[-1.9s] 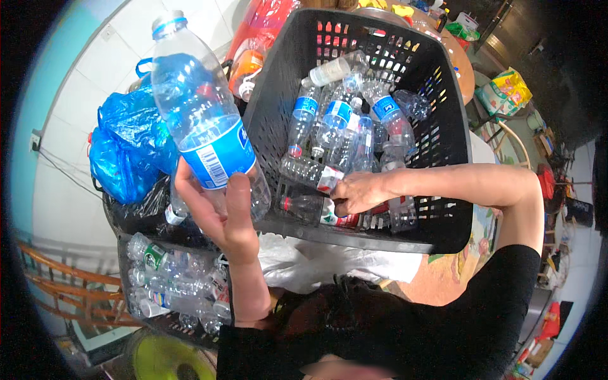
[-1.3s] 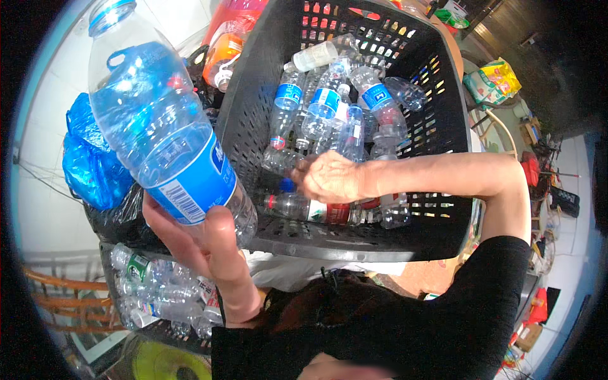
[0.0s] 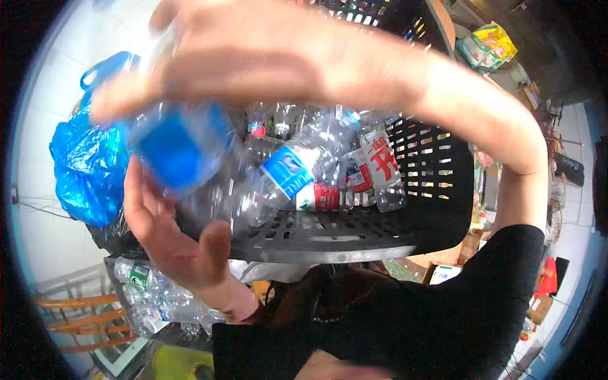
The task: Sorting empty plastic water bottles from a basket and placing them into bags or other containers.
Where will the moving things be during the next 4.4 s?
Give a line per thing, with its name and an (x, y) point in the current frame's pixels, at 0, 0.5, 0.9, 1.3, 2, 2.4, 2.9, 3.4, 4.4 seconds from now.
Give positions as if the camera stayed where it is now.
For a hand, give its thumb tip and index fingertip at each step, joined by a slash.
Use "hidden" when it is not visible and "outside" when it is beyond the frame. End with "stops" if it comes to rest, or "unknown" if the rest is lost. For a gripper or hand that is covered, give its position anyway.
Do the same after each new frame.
large clear bottle with blue PURE label: (181, 142) (137, 163) (140, 158) (183, 122) (229, 124) (246, 150) (282, 182) (444, 245) hidden
light blue bottle cap: hidden hidden hidden hidden outside outside outside (567, 195) hidden
clear bottle with blue label and blue neck ring: (299, 161) (312, 186) stops
left hand: (209, 205)/(127, 165) (204, 214)/(127, 179) (219, 221)/(128, 182) (236, 195)/(147, 152) (258, 192)/(181, 126) (235, 235)/(221, 112) (269, 231)/(187, 134) (328, 274)/(312, 264) (321, 289)/(331, 282)
right hand: (135, 64)/(178, 46) (312, 56)/(311, 54) (322, 75)/(321, 67) (317, 59)/(313, 48) outside (396, 4)/outside unknown

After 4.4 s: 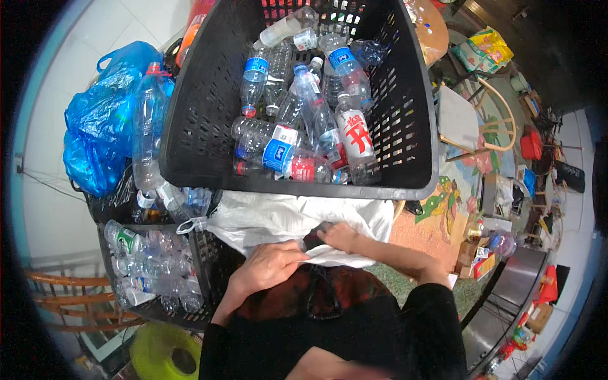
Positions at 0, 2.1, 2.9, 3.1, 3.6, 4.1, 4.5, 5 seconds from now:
blue bottle cap: hidden (363, 66) (359, 51) (359, 31) (333, 27) (103, 144) (139, 219) (139, 203)
clear bottle with blue label: (346, 66) (319, 80) (319, 82) (319, 82) hidden hidden hidden hidden
left hand: (295, 264)/(306, 258) (346, 85)/(337, 85) (367, 48)/(365, 48) (360, 24)/(365, 30) (324, 19)/(324, 22) (75, 200)/(86, 163) (124, 306)/(124, 302) (145, 267)/(133, 279)
right hand: (327, 241)/(323, 236) (466, 159)/(463, 161) (470, 132)/(465, 129) (469, 97)/(466, 90) (344, 34)/(326, 9) (95, 147)/(104, 151) (152, 220)/(128, 218) (151, 216)/(135, 200)

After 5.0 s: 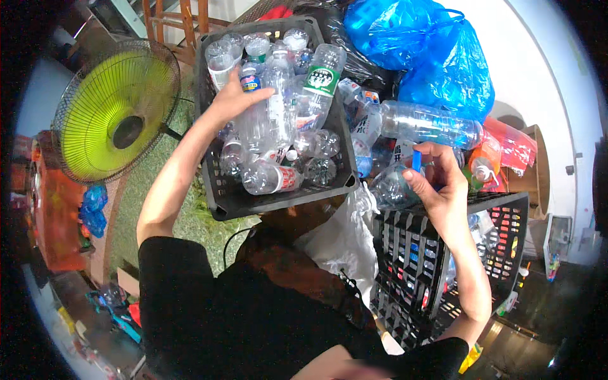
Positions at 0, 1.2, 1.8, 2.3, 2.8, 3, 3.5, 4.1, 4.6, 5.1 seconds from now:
blue bottle cap: (416, 161) (428, 155) (427, 153) (430, 152) (454, 152) (490, 187) (489, 329) (475, 323) stops
blue bottle cap: hidden hidden hidden hidden hidden (484, 226) (473, 345) hidden hidden hidden
left hand: (270, 92)/(241, 65) (251, 102)/(246, 86) (261, 82)/(279, 72) (254, 159)/(266, 130) (278, 151)/(275, 125) (317, 121)/(314, 101) (397, 133)/(414, 112) (373, 105)/(380, 91) (383, 37)/(381, 27) (368, 21)/(359, 23)
right hand: (403, 176)/(416, 153) (416, 165)/(426, 148) (416, 161)/(426, 145) (420, 162)/(429, 144) (453, 155)/(448, 141) (508, 186)/(480, 180) (493, 331)/(494, 325) (473, 324)/(475, 320) stops

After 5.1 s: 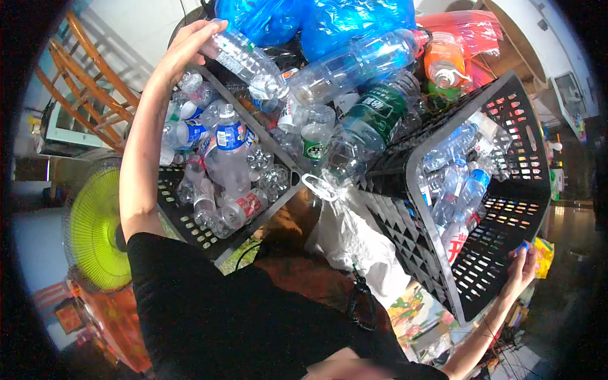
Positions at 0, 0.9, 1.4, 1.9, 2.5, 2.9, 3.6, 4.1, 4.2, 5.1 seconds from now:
blue bottle cap: (523, 247) (522, 250) (523, 248) (521, 247) (519, 253) (500, 240) (495, 246) (506, 239) (503, 240) (512, 235)
small clear ribbed bottle with pale label: (242, 61) (239, 59) (223, 67) stops
small clear bottle with blue label: hidden hidden hidden hidden hidden hidden (312, 68) (451, 168) (453, 199) (472, 248)
large clear bottle with dark green label: (369, 123) (369, 123) (369, 123) (369, 123) (369, 123) (369, 123) (369, 123) (369, 123) (369, 123) (360, 68)
left hand: (218, 27)/(222, 30) (250, 34)/(245, 17) (265, 77)/(266, 70) (294, 111)/(300, 107) (266, 127)/(274, 120) (257, 113)/(276, 110) (309, 56)/(322, 21) (435, 191)/(489, 170) (411, 132)/(415, 105) (275, 75)/(305, 25)
right hand: (523, 249)/(522, 244) (521, 250)/(522, 247) (523, 251)/(523, 246) (520, 249)/(519, 246) (514, 251)/(523, 242) (491, 250)/(505, 231) (485, 252)/(499, 242) (497, 245)/(508, 234) (496, 245)/(507, 235) (504, 241)/(513, 231)

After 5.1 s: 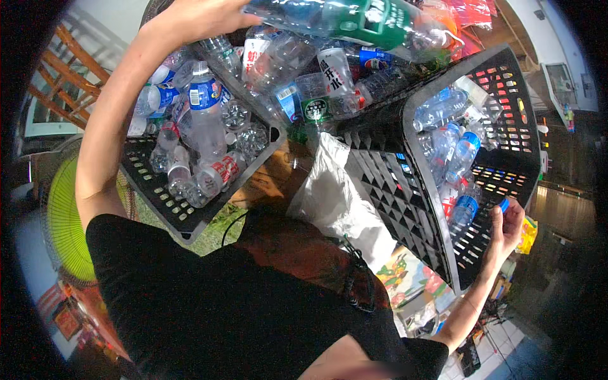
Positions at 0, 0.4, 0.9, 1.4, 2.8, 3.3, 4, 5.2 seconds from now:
clear bottle with blue label and blue neck ring: (428, 173) (428, 173) (428, 173) (428, 173) (500, 165) (500, 149) (495, 179) (508, 179)
blue bottle cap: (504, 204) (504, 206) (511, 211) (522, 213) (516, 216) (512, 210) (517, 210) (513, 213)
large clear bottle with dark green label: (351, 19) (312, 72) (284, 76) (304, 101) stops
left hand: (258, 21)/outside (263, 78)/(285, 22) (269, 77)/(297, 48) (480, 127)/(486, 121) (478, 147)/(492, 144) (480, 147)/(491, 130) (481, 183)/(486, 166) (480, 156)/(521, 160)
right hand: (497, 210)/(505, 200) (497, 210)/(506, 201) (514, 213)/(508, 205) (529, 216)/(513, 213) (510, 218)/(519, 208) (513, 214)/(513, 204) (511, 215)/(518, 202) (504, 217)/(516, 205)

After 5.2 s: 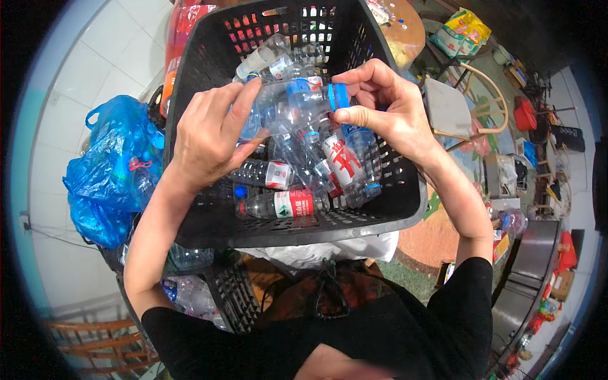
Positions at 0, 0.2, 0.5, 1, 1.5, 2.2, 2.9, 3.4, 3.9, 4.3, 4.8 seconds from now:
clear bottle with blue label and blue neck ring: (275, 109) (275, 105) (267, 126) (280, 212) (301, 190) (300, 206) (299, 193) (282, 144) (281, 194) stops
blue bottle cap: (340, 97) (342, 87) (336, 106) (355, 197) (367, 168) (366, 180) (370, 162) (408, 103) (406, 106) (397, 104) (414, 86)
blue bottle cap: hidden hidden (378, 114) hidden hidden hidden hidden hidden hidden hidden (426, 131)
left hand: (256, 131)/(257, 81) (257, 128)/(258, 77) (257, 159)/(268, 106) (250, 243)/(291, 180) (271, 212)/(280, 147) (280, 233)/(295, 161) (270, 223)/(284, 149) (273, 102)/(273, 112) (282, 75)/(283, 81) (242, 125)/(247, 121) (341, 147)/(343, 133)
right hand: (335, 119)/(335, 86) (335, 108)/(336, 79) (336, 125)/(332, 95) (353, 219)/(348, 184) (368, 194)/(354, 146) (367, 201)/(349, 157) (364, 192)/(352, 141) (401, 115)/(399, 74) (396, 117)/(398, 79) (390, 119)/(386, 85) (415, 87)/(402, 65)

